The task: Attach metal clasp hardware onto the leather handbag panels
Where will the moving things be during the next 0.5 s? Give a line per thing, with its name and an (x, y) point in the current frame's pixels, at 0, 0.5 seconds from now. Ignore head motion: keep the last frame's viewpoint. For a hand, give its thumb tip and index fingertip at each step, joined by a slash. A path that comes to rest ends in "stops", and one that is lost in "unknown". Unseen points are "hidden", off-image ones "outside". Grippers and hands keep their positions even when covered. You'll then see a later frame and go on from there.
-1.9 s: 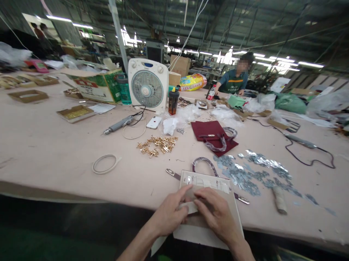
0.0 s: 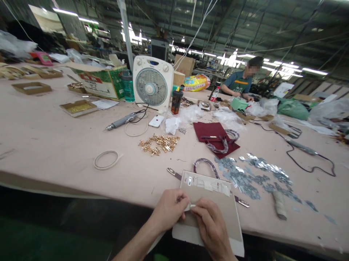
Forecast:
small cream tape piece: (193, 207) (198, 219)
right hand: (199, 212)/(192, 210) (203, 227)/(199, 228)

